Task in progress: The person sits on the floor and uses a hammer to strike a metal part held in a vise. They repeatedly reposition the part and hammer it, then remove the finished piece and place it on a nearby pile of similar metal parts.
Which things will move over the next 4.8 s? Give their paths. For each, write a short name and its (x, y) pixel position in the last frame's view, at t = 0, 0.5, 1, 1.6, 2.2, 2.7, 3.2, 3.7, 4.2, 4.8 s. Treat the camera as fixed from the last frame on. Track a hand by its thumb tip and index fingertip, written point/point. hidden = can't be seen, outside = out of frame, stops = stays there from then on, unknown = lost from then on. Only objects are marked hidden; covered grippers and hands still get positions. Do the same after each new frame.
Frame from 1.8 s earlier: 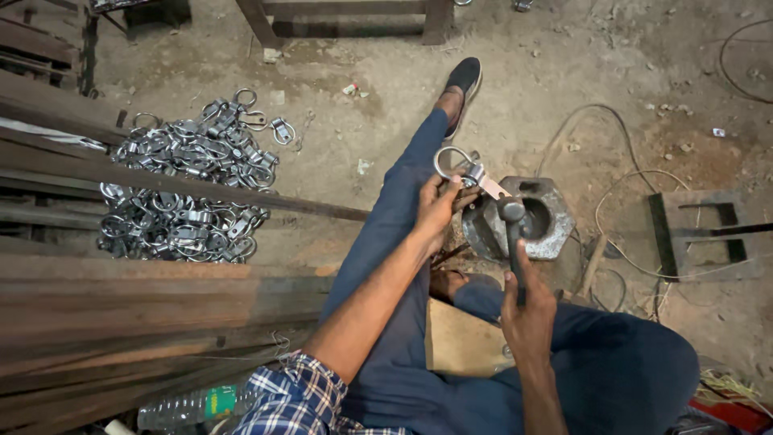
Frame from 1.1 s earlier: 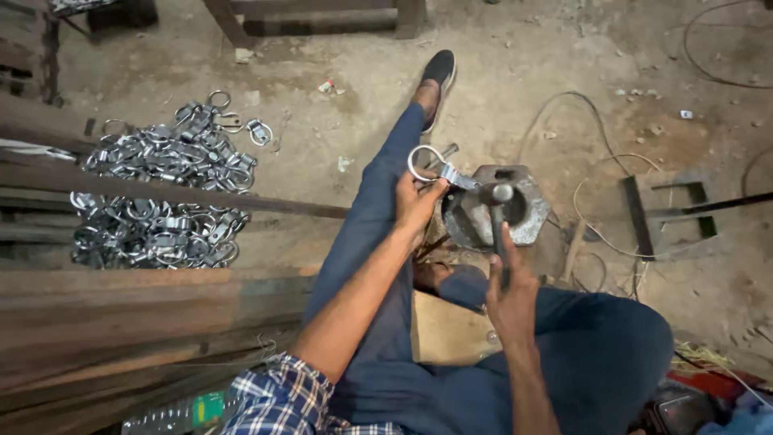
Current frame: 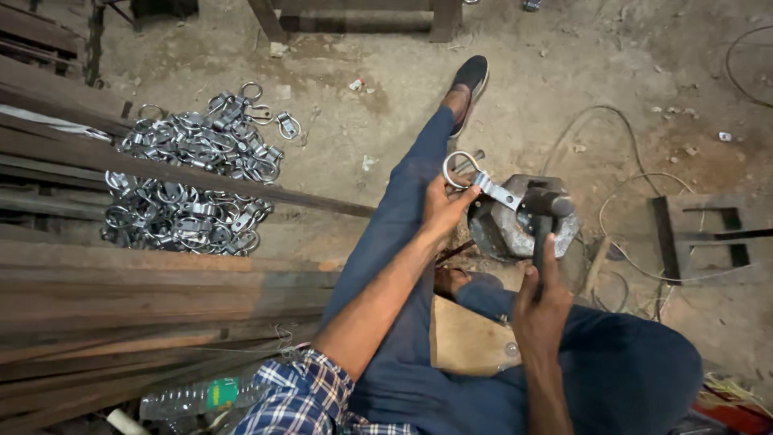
steel ring shackle with flat strap: (476, 178) (477, 178) (473, 177) (480, 182) (485, 184) (475, 189) (438, 177) (459, 172) (479, 183) (482, 195)
left hand: (478, 189)/(469, 182) (477, 189)/(470, 183) (473, 186)/(465, 181) (482, 192)/(476, 189) (487, 196)/(484, 188) (477, 191)/(464, 189) (458, 174)/(460, 168) (426, 161)/(435, 155) (441, 166)/(451, 163) (453, 171)/(460, 172)

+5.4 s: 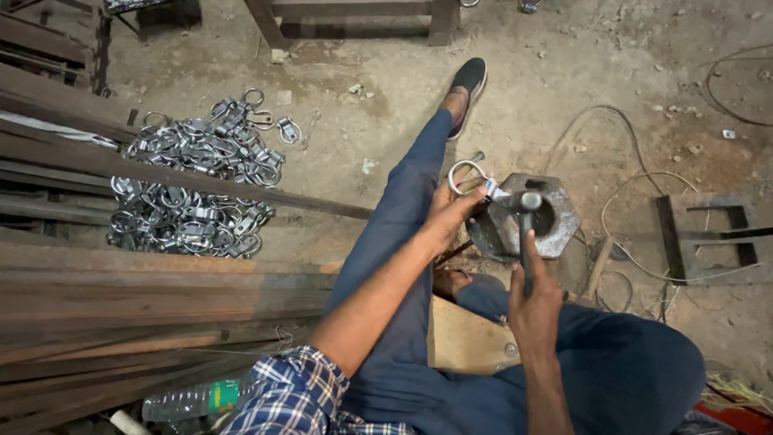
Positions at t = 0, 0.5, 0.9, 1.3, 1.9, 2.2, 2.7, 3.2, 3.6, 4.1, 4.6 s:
steel ring shackle with flat strap: (483, 185) (480, 184) (476, 185) (476, 184) (478, 183) (479, 183) (480, 182) (478, 176) (467, 178) stops
left hand: (482, 191)/(475, 169) (484, 195)/(473, 169) (481, 194)/(471, 167) (479, 193)/(470, 168) (480, 194)/(471, 167) (480, 193)/(474, 168) (484, 192)/(476, 170) (481, 187)/(476, 169) (473, 188)/(465, 166) (476, 188)/(473, 169) (468, 185)/(458, 161)
right hand: (516, 266)/(531, 231) (516, 265)/(532, 229) (512, 265)/(526, 230) (515, 264)/(531, 229) (515, 262)/(532, 227) (515, 261)/(532, 226) (515, 259)/(533, 224) (530, 259)/(548, 224) (515, 253)/(530, 220) (525, 261)/(536, 223) (521, 266)/(540, 228)

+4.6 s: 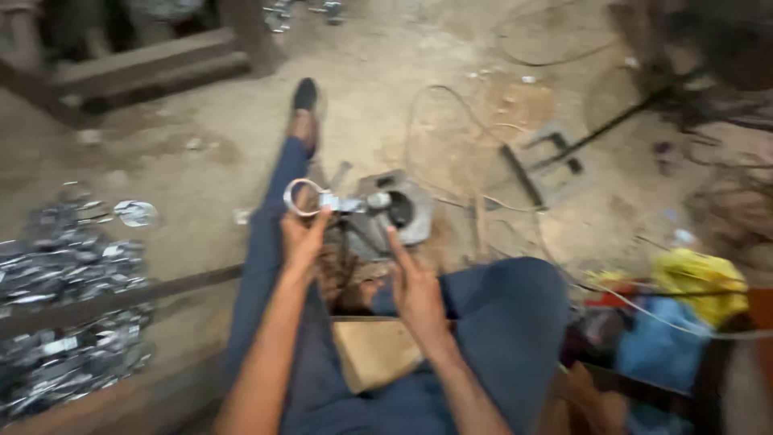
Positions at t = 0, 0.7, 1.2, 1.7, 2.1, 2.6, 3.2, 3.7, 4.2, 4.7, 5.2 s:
ball-peen hammer: (389, 232) (389, 229) (381, 241) (383, 242) (382, 239) (401, 241) (411, 235) (394, 234) (389, 241) (400, 242) (412, 231)
left hand: (325, 208)/(308, 188) (336, 208)/(321, 187) (336, 214)/(330, 201) (333, 208)/(323, 191) (337, 208)/(326, 190) (336, 208)/(324, 190) (331, 207)/(320, 187) (329, 206)/(321, 189) (328, 212)/(319, 196) (332, 212)/(323, 196) (328, 171)/(332, 180)
right hand: (394, 267)/(394, 227) (396, 262)/(394, 221) (390, 268)/(385, 234) (387, 268)/(386, 230) (384, 266)/(384, 230) (399, 264)/(403, 231) (404, 261)/(412, 227) (397, 258)/(398, 225) (392, 267)/(392, 232) (400, 267)/(403, 229) (414, 263)/(416, 221)

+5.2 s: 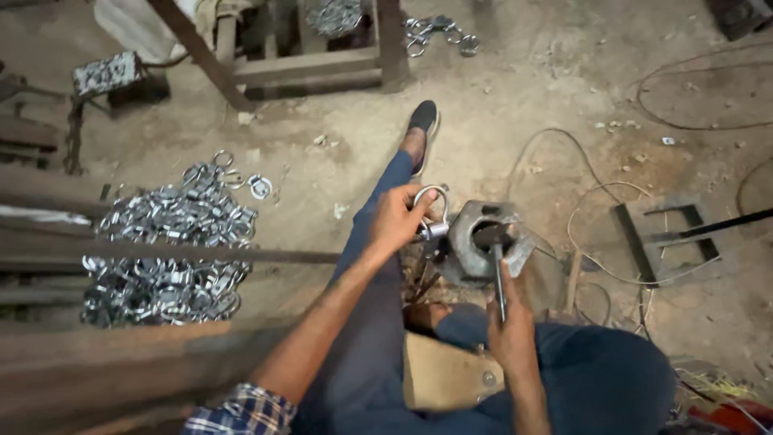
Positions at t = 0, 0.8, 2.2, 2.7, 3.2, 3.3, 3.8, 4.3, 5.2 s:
ball-peen hammer: (499, 268) (510, 276) (485, 289) (513, 309) (508, 288) (502, 290) (463, 235) (430, 249) (469, 299)
steel ring shackle with flat strap: (432, 217) (448, 141) hidden hidden hidden hidden hidden hidden hidden
steel ring shackle with flat strap: hidden hidden hidden hidden hidden hidden hidden (249, 278) (402, 298)
left hand: (433, 190)/(434, 199) (458, 153)/(464, 131) (194, 282)/(171, 277) (216, 268)/(212, 267) (250, 257)/(244, 250) (247, 260)/(242, 254) (266, 249)/(255, 248) (246, 282)/(246, 278) (389, 268)/(402, 276)
right hand: (493, 301)/(506, 260) (505, 308)/(518, 265) (481, 299)/(472, 267) (497, 300)/(487, 280) (497, 291)/(491, 273) (495, 292)/(489, 272) (445, 267)/(447, 225) (420, 268)/(419, 232) (409, 320)/(427, 285)

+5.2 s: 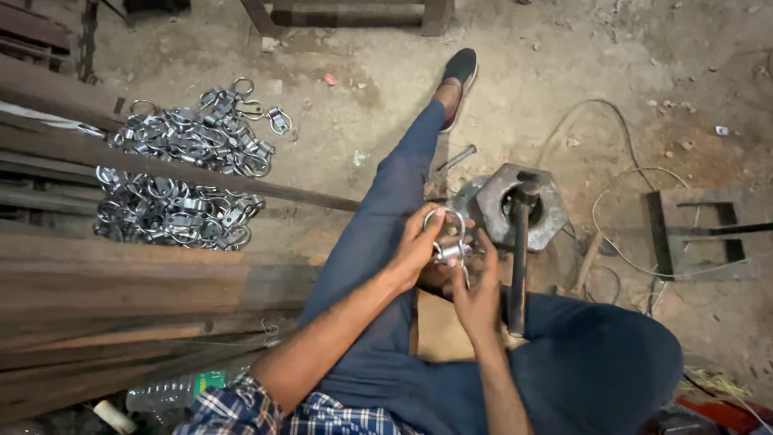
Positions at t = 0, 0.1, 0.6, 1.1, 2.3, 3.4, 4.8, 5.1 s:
right hand: (454, 264)/(476, 234) (455, 260)/(470, 234) (468, 263)/(457, 266) (464, 270)/(484, 247) (438, 326)/(444, 280) (432, 325)/(444, 278) (435, 305)/(437, 281) (436, 305)/(439, 284)

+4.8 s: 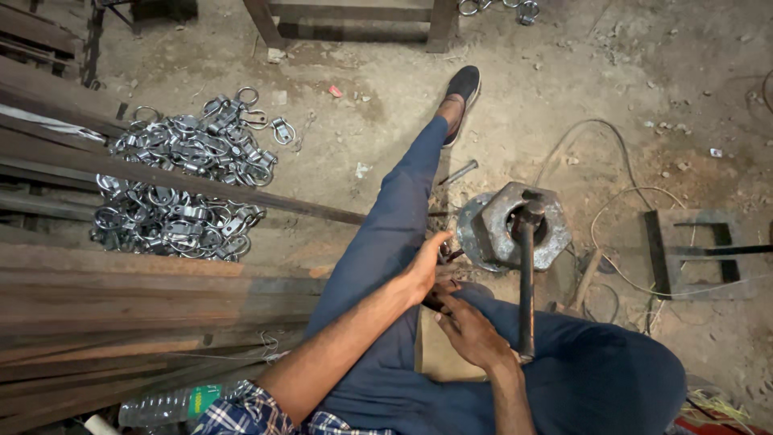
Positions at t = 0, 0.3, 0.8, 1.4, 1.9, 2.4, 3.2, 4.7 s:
right hand: (439, 318)/(441, 293) (439, 318)/(442, 297) (440, 319)/(443, 297) (441, 331)/(457, 293) (462, 293)/(460, 301) (459, 293)/(467, 281) (436, 307)/(474, 296) (455, 314)/(465, 288)

